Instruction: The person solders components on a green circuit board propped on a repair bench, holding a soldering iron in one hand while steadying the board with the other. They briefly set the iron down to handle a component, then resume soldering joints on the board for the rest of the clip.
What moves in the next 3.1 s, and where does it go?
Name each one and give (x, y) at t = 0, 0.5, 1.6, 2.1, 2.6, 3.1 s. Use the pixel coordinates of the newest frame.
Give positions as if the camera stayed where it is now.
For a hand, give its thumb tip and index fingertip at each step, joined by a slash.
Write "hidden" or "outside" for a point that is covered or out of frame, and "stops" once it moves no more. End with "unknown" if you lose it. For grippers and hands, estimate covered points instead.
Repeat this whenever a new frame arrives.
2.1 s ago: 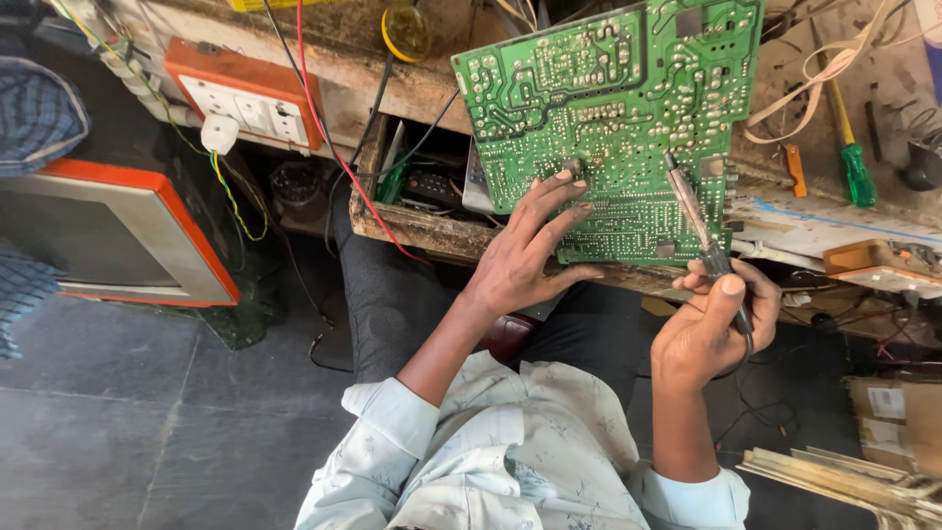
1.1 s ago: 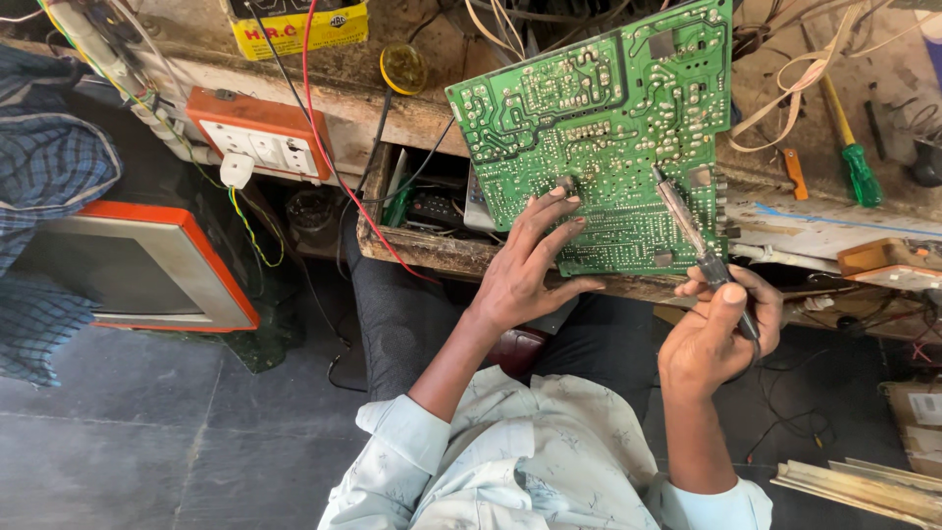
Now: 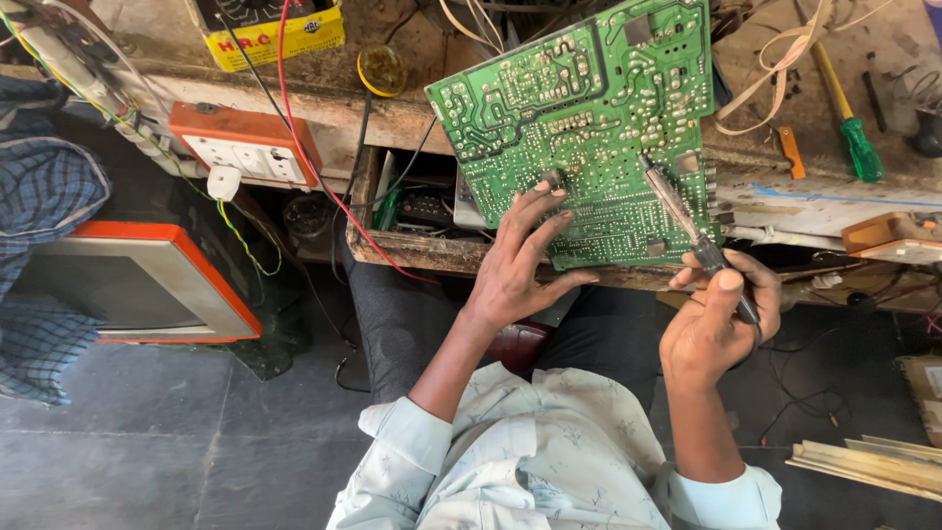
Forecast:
soldering iron with black handle: (701, 244) (701, 244) (703, 243) (819, 264) (763, 280) (651, 339)
left hand: (592, 281)/(568, 213) (593, 287)/(560, 211) (592, 283)/(561, 213) (590, 285)/(552, 226) (699, 373)/(694, 312) (660, 359)/(664, 358)
right hand: (731, 276)/(732, 260) (741, 277)/(728, 260) (744, 282)/(732, 258) (874, 286)/(820, 281) (800, 302)/(760, 298) (685, 364)/(650, 349)

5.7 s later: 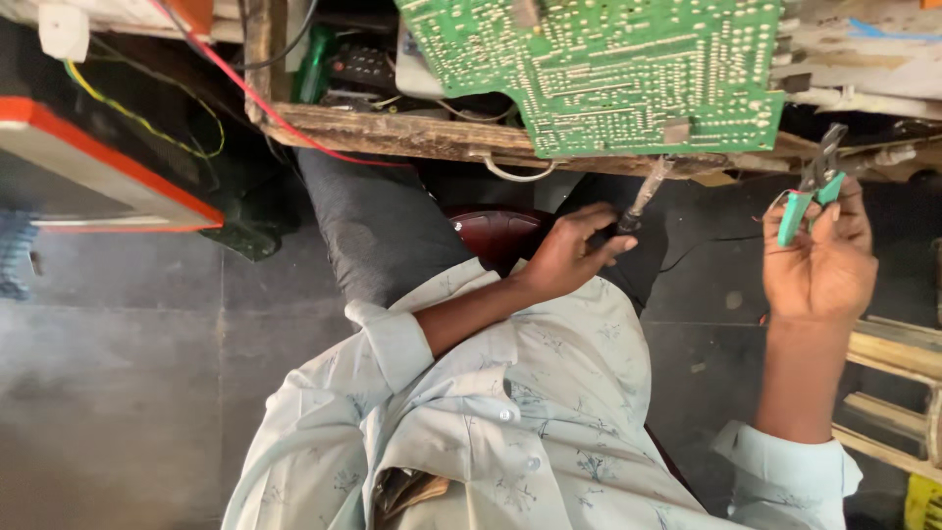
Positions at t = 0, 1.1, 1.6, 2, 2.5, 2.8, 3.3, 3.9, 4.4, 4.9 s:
cutting pliers with green handles: (814, 183) hidden hidden hidden (741, 193) (727, 183) (725, 181) (728, 186) (720, 180) (717, 177)

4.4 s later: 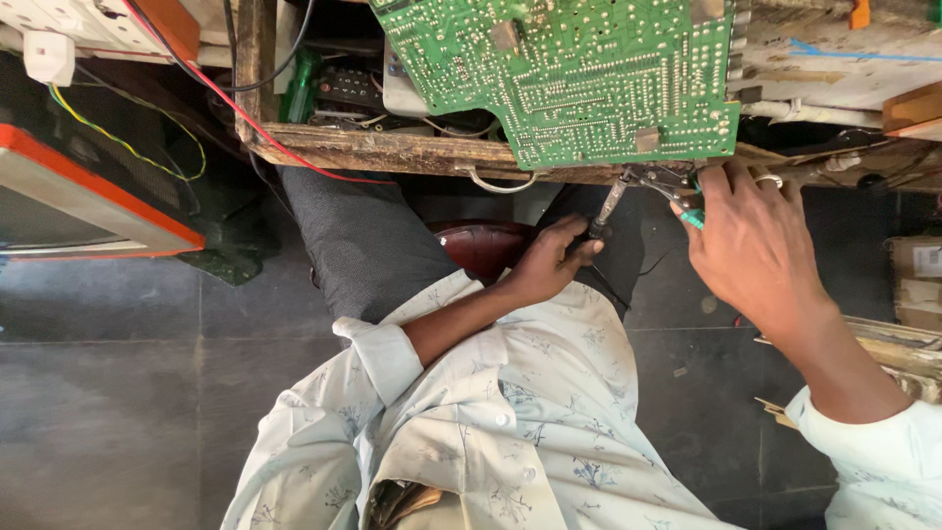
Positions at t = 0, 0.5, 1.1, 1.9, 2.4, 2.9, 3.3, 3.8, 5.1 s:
right hand: (692, 223)/(713, 182) (690, 217)/(710, 171) (695, 212)/(717, 161) (727, 198)/(722, 157) (720, 203)/(719, 162) (718, 204)/(718, 166) (719, 206)/(712, 159) (707, 215)/(711, 163) (715, 217)/(725, 157)

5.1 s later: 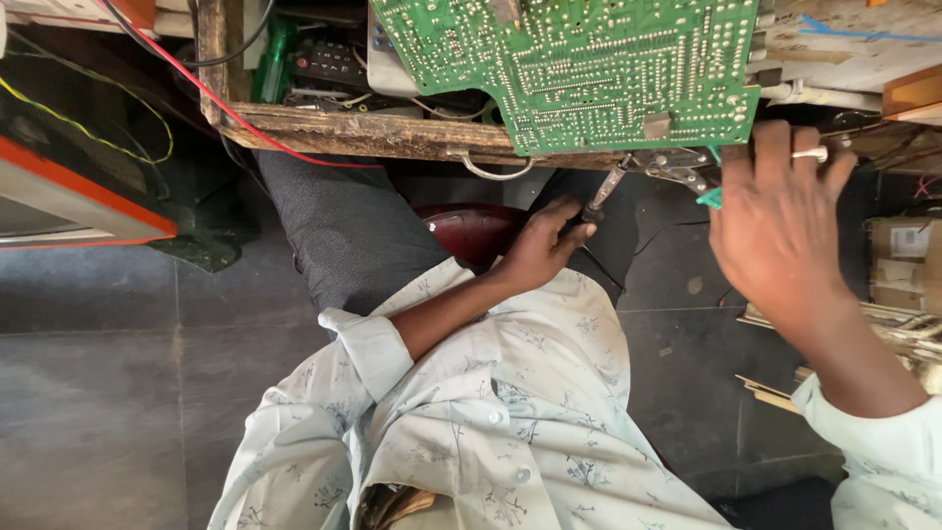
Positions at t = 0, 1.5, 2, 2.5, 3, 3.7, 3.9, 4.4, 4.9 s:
cutting pliers with green handles: (696, 172) (684, 202) (703, 167) (706, 180) (681, 176) (678, 176) (683, 177) (682, 177) (668, 174)
left hand: (593, 229)/(589, 219) (589, 224)/(577, 216) (589, 223)/(579, 209) (588, 223)/(574, 210) (588, 222)/(576, 213) (587, 224)/(571, 216) (589, 222)/(573, 216) (586, 221)/(577, 207) (583, 222)/(570, 213)
right hand: (720, 209)/(735, 146) (672, 213)/(706, 216) (725, 188)/(736, 152) (744, 202)/(741, 157) (712, 187)/(713, 146) (717, 187)/(712, 164) (728, 191)/(717, 152) (726, 190)/(722, 147) (710, 182)/(703, 149)

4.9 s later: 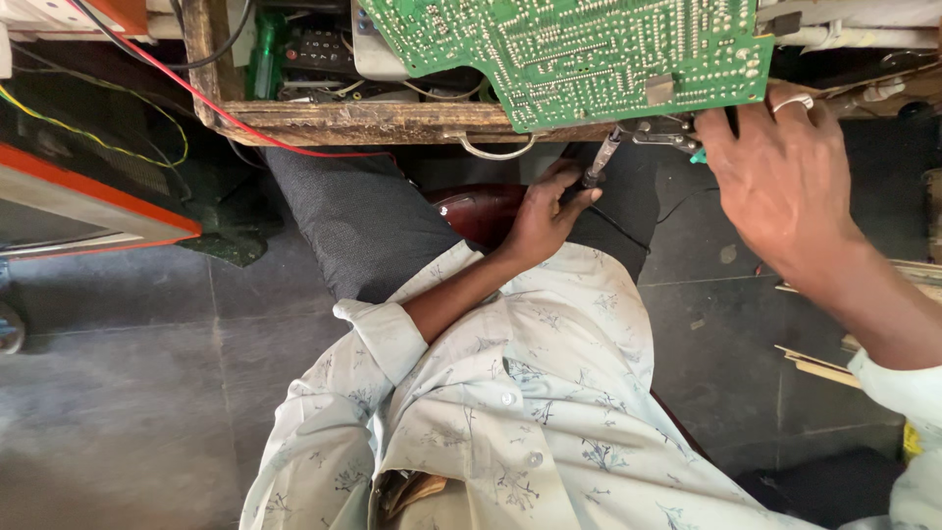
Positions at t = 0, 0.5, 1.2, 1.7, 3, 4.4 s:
left hand: (597, 193)/(583, 184) (598, 191)/(588, 179) (600, 194)/(583, 188) (601, 194)/(585, 187) (605, 212)/(601, 203) (591, 190)/(588, 168)
right hand: (729, 142)/(721, 106) (748, 145)/(744, 99) (737, 159)/(722, 101) (740, 148)/(734, 102) (741, 129)/(736, 104) (745, 140)/(747, 121)

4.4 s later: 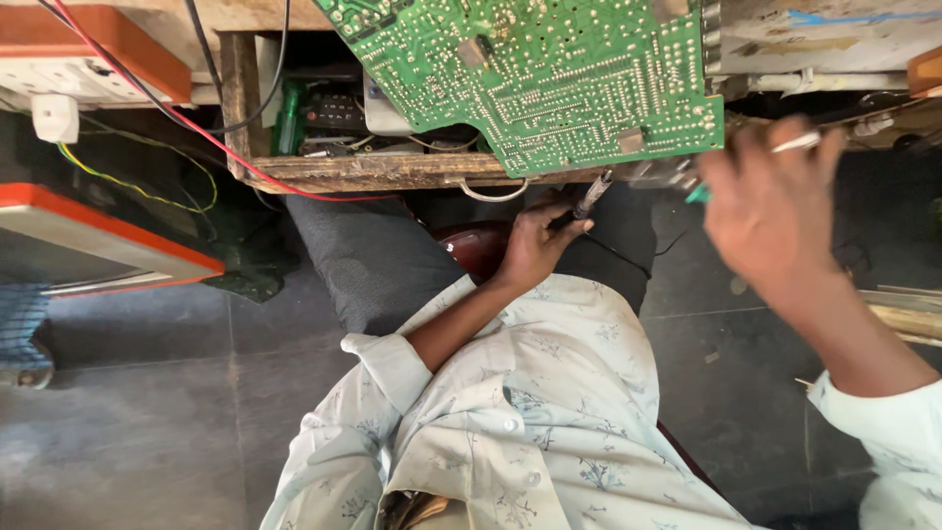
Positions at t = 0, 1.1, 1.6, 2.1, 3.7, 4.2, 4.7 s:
soldering iron with black handle: (580, 212) (645, 221) (610, 230) (615, 121) (776, 168) (741, 197) (691, 208)
left hand: (588, 225)/(584, 205) (646, 283)/(622, 254) (575, 387)/(564, 277) outside unknown
right hand: (726, 178)/(726, 161) (653, 278)/(646, 258) (608, 300)/(614, 257) (657, 189)/(691, 141) (847, 211)/(862, 219) (810, 225)/(798, 231) (739, 228)/(753, 217)

